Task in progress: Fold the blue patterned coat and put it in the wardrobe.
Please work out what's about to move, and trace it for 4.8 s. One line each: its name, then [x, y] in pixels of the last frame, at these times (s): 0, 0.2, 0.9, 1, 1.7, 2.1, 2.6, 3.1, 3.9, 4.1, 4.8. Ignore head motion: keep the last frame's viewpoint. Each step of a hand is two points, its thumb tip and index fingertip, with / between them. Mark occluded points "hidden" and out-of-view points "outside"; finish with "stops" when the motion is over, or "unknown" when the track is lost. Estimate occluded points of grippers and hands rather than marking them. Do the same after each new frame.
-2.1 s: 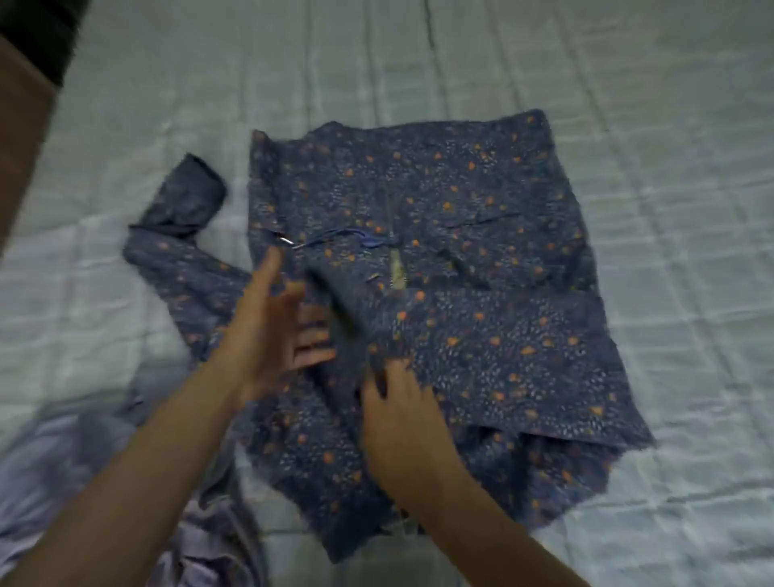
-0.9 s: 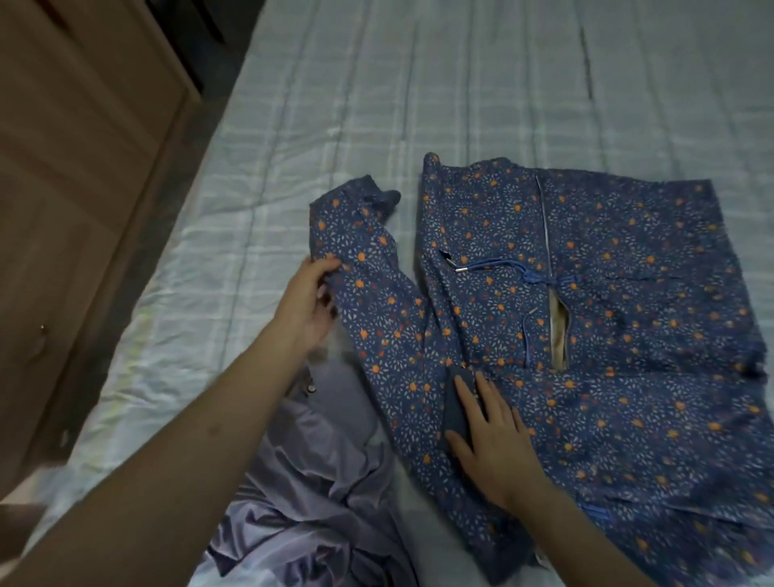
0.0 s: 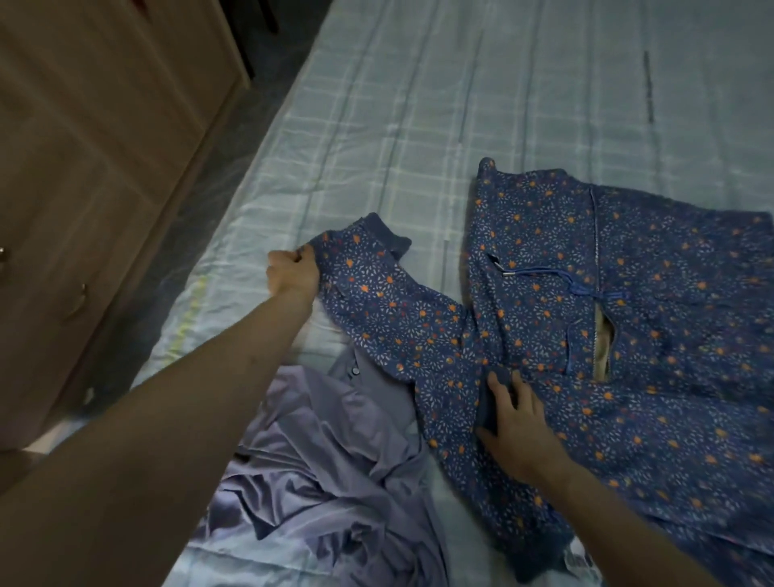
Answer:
blue floral patterned coat: [605, 363] [606, 368] [664, 402] [685, 404] [650, 386] [623, 384] [635, 386] [636, 384] [648, 352] [638, 346] [637, 470]
left hand: [318, 244]/[296, 262] [314, 232]/[343, 261] [533, 314]/[538, 301] [624, 400]/[620, 364] [477, 433]/[539, 398] [489, 475]/[564, 437] [522, 521]/[564, 469] [489, 492]/[497, 471] [477, 468]/[499, 419] [466, 449]/[497, 403] unknown
right hand: [477, 423]/[497, 369] [478, 423]/[496, 369] [689, 289]/[624, 285] [724, 305]/[679, 302] outside outside [740, 561]/[707, 491] outside/[733, 556] [758, 548]/[741, 490] [754, 542]/[726, 482] outside

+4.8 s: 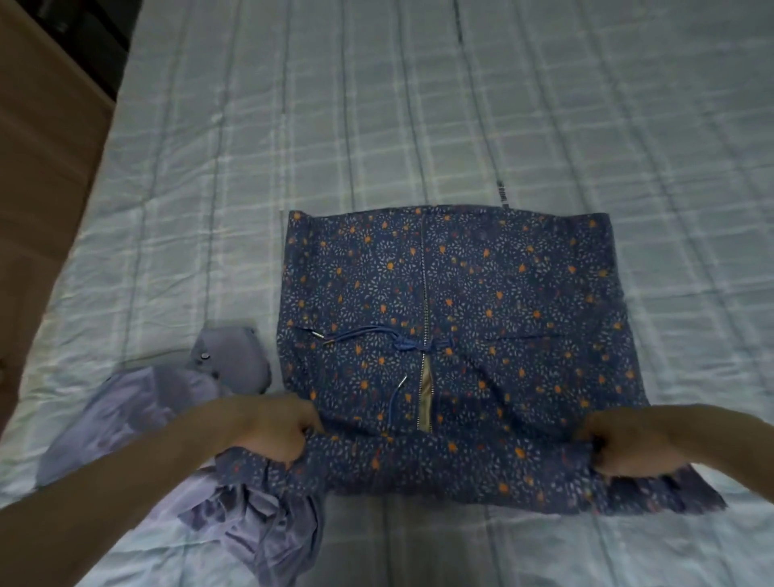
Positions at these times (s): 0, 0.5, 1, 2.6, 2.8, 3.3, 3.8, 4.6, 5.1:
blue floral patterned coat: [457, 363] [453, 320] [450, 315] [445, 346] [439, 334] [444, 340] [444, 333] [455, 330] [367, 325]
right hand: [613, 472]/[595, 483] [563, 311]/[570, 317] [532, 334]/[541, 300] [563, 309]/[558, 304] [549, 288]/[543, 260] [559, 347]/[571, 311] [581, 297]/[602, 316] [572, 312]/[576, 326] [367, 266]/[393, 278]

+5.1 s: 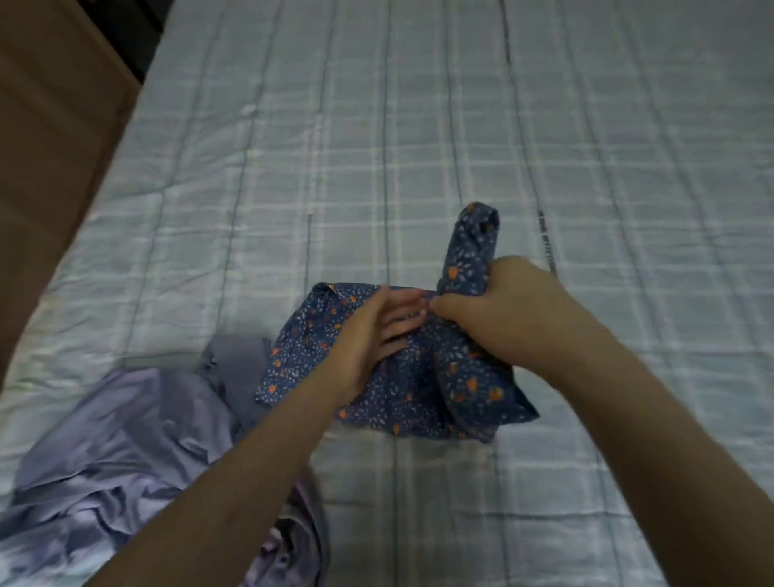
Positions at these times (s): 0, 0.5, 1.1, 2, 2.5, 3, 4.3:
blue floral patterned coat: [411, 357] [371, 354] [376, 356] [378, 346] [356, 392] hidden hidden
left hand: [396, 288]/[430, 303] [323, 332]/[316, 308] [350, 370]/[359, 337] [328, 401]/[364, 359] [240, 305]/[295, 217] unknown
right hand: [428, 297]/[454, 312] [412, 357]/[422, 311] [378, 370]/[401, 323] [439, 408]/[428, 368] [554, 275]/[473, 173] unknown

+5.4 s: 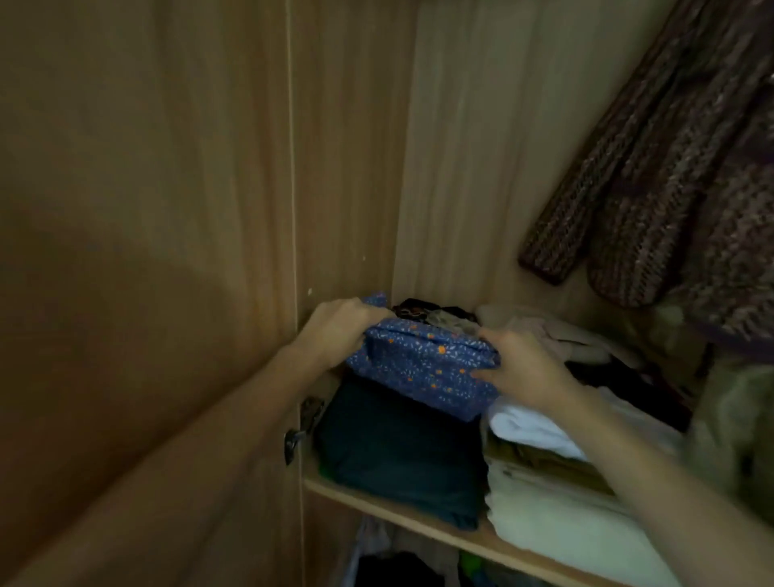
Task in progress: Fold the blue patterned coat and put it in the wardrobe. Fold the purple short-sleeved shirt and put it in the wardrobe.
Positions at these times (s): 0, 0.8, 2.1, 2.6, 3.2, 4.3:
blue floral patterned coat: [423, 363] [402, 428] [404, 435] [410, 425] [410, 425] hidden
left hand: [363, 339]/[393, 323] [404, 404]/[410, 378] [415, 398]/[407, 375] [429, 449]/[422, 413] outside/[512, 554] unknown
right hand: [471, 373]/[471, 359] [422, 413]/[438, 389] [425, 406]/[447, 391] [447, 457]/[458, 424] outside unknown

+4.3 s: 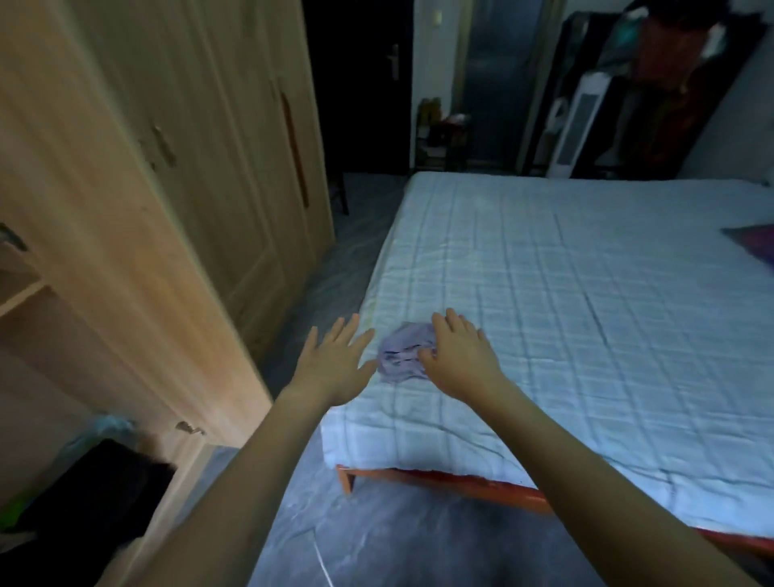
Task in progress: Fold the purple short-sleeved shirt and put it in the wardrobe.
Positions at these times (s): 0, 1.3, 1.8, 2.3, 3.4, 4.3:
purple short-sleeved polo shirt: [405, 351] [435, 339] [429, 357] [481, 293] [499, 292] [538, 115]
left hand: [375, 355]/[371, 322] [423, 364]/[420, 362] [407, 399]/[407, 384] [442, 277]/[436, 272] [415, 276]/[408, 271] [449, 68]/[453, 65]
right hand: [424, 344]/[438, 310] [461, 354]/[459, 356] [457, 375]/[455, 368] [502, 279]/[505, 269] [596, 290]/[599, 287] [640, 70]/[642, 74]

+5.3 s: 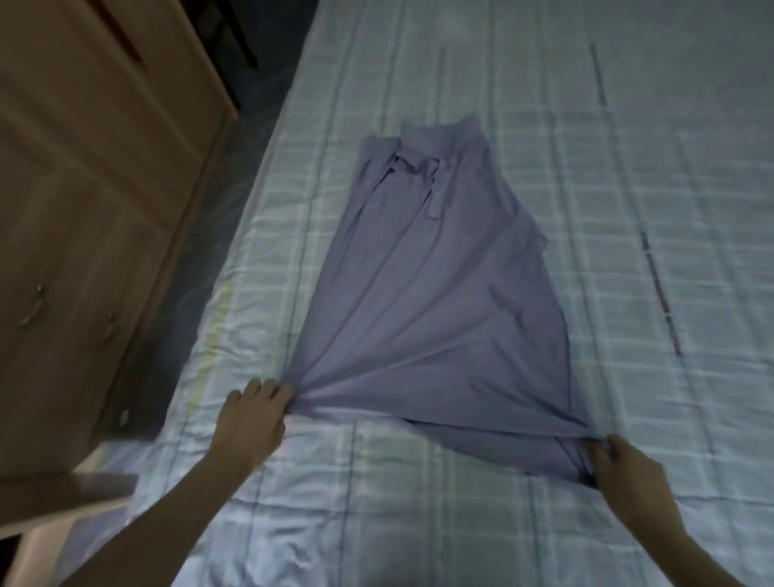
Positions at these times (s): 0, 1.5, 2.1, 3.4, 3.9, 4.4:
purple short-sleeved polo shirt: [441, 309] [441, 371] [446, 381] hidden hidden hidden
left hand: [263, 447]/[275, 416] [287, 491]/[309, 446] [423, 321]/[428, 297] unknown
right hand: [591, 445]/[607, 472] [601, 534]/[592, 511] [570, 327]/[560, 302] unknown

